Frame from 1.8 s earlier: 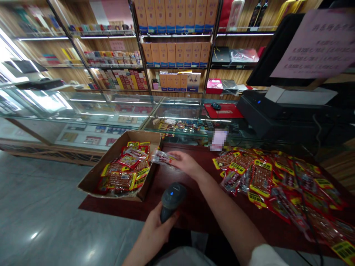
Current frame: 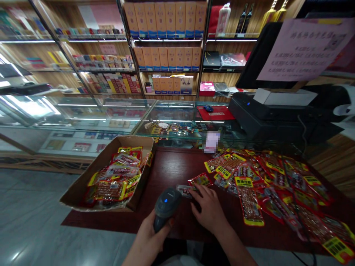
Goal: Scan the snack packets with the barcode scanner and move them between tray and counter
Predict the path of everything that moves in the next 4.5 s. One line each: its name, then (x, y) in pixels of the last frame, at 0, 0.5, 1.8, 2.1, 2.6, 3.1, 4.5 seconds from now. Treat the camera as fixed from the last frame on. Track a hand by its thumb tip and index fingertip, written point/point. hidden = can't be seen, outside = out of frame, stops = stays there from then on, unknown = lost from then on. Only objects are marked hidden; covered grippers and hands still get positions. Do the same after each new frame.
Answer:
black barcode scanner: (166, 206) (168, 207) (170, 212) (169, 212) (150, 205) (147, 178) hidden
small red snack packet: (201, 180) (201, 180) (201, 180) (201, 180) (201, 180) (201, 180) (204, 188)
slim clear snack packet: (186, 191) (187, 190) (198, 181) (196, 179) (123, 162) stops
left hand: (175, 218)/(171, 218) (177, 221)/(173, 218) (176, 227)/(175, 223) (176, 228)/(174, 222) (160, 211)/(155, 211) (157, 175)/(154, 177) unknown
right hand: (194, 200)/(188, 190) (195, 197)/(188, 188) (205, 187)/(199, 181) (201, 185)/(196, 179) (140, 167)/(144, 150) (183, 175)/(182, 167) (205, 193)/(202, 178)

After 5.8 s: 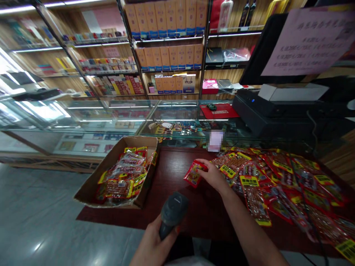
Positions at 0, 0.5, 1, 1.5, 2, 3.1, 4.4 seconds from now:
black barcode scanner: (173, 213) (165, 211) (177, 205) (172, 203) (173, 205) (179, 228) (175, 230)
small red snack packet: (195, 173) (127, 188) stops
long yellow-ended spicy strip packet: (255, 200) (255, 200) (254, 197) (219, 181) (206, 176) (209, 180) (212, 178)
left hand: (178, 227)/(181, 223) (173, 222)/(170, 215) (180, 220)/(180, 212) (177, 218)/(174, 211) (176, 219)/(176, 216) (184, 248)/(181, 234) (182, 252)/(176, 257)
right hand: (197, 170)/(196, 161) (162, 166)/(164, 153) (253, 197)/(261, 187) (227, 182)/(223, 180) (208, 179)/(207, 176) (212, 181)/(213, 180) (218, 179)/(220, 181)

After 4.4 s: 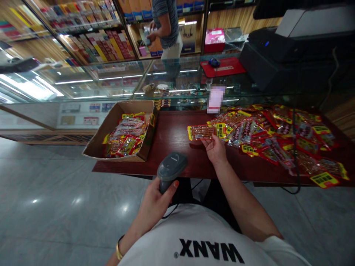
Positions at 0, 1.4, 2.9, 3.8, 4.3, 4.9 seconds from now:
black barcode scanner: (171, 169) (172, 149) (175, 155) (171, 158) (164, 158) (170, 156)
long yellow-ended spicy strip packet: (206, 132) (129, 124) stops
long yellow-ended spicy strip packet: hidden (214, 118) (203, 130) (197, 128) (113, 132) (113, 132)
long yellow-ended spicy strip packet: hidden hidden (217, 119) (217, 119) (217, 119) (206, 117)
left hand: (177, 181)/(173, 185) (180, 157)/(177, 160) (178, 164)/(179, 163) (174, 167)/(175, 169) (170, 164)/(169, 168) (175, 164)/(173, 167)
right hand: (212, 134)/(214, 135) (220, 128)/(219, 120) (210, 137)/(205, 134) (203, 130)/(200, 129) (165, 120)/(161, 113) (211, 120)/(203, 118)

